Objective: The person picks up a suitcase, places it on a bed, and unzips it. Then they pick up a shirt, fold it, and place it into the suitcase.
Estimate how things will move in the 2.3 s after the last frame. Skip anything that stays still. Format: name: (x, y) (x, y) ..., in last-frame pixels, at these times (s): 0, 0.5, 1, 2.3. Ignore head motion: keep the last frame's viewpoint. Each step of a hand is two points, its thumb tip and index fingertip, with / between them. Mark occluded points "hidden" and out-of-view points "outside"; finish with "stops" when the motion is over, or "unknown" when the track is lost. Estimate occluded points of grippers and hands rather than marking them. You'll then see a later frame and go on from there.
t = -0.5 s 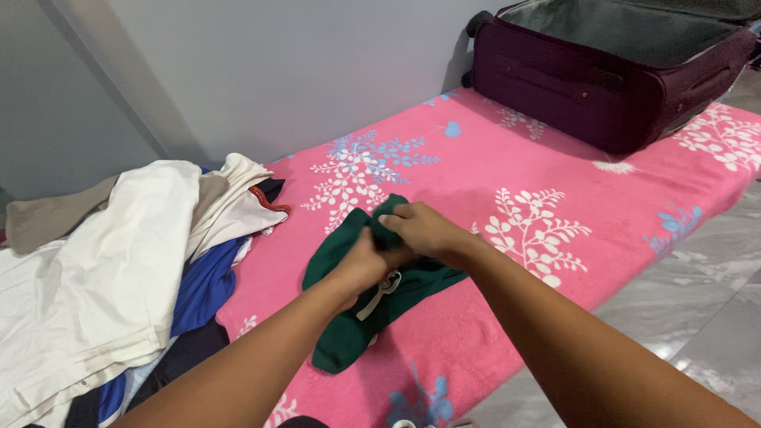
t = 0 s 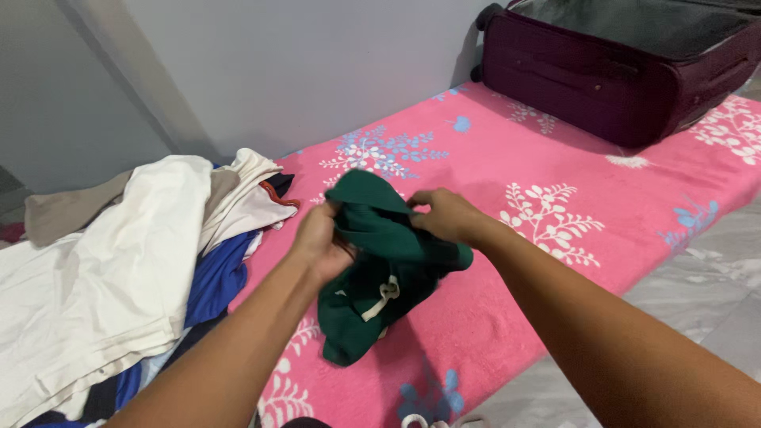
dark green drawstring shorts: (378, 264) (391, 259) (378, 276) (393, 277)
left hand: (344, 199)/(364, 193) (355, 264)/(352, 246) (348, 248)/(346, 232) (361, 252)/(360, 235)
right hand: (413, 220)/(410, 208) (424, 165)/(402, 174) (391, 208)/(381, 207) (420, 188)/(405, 200)

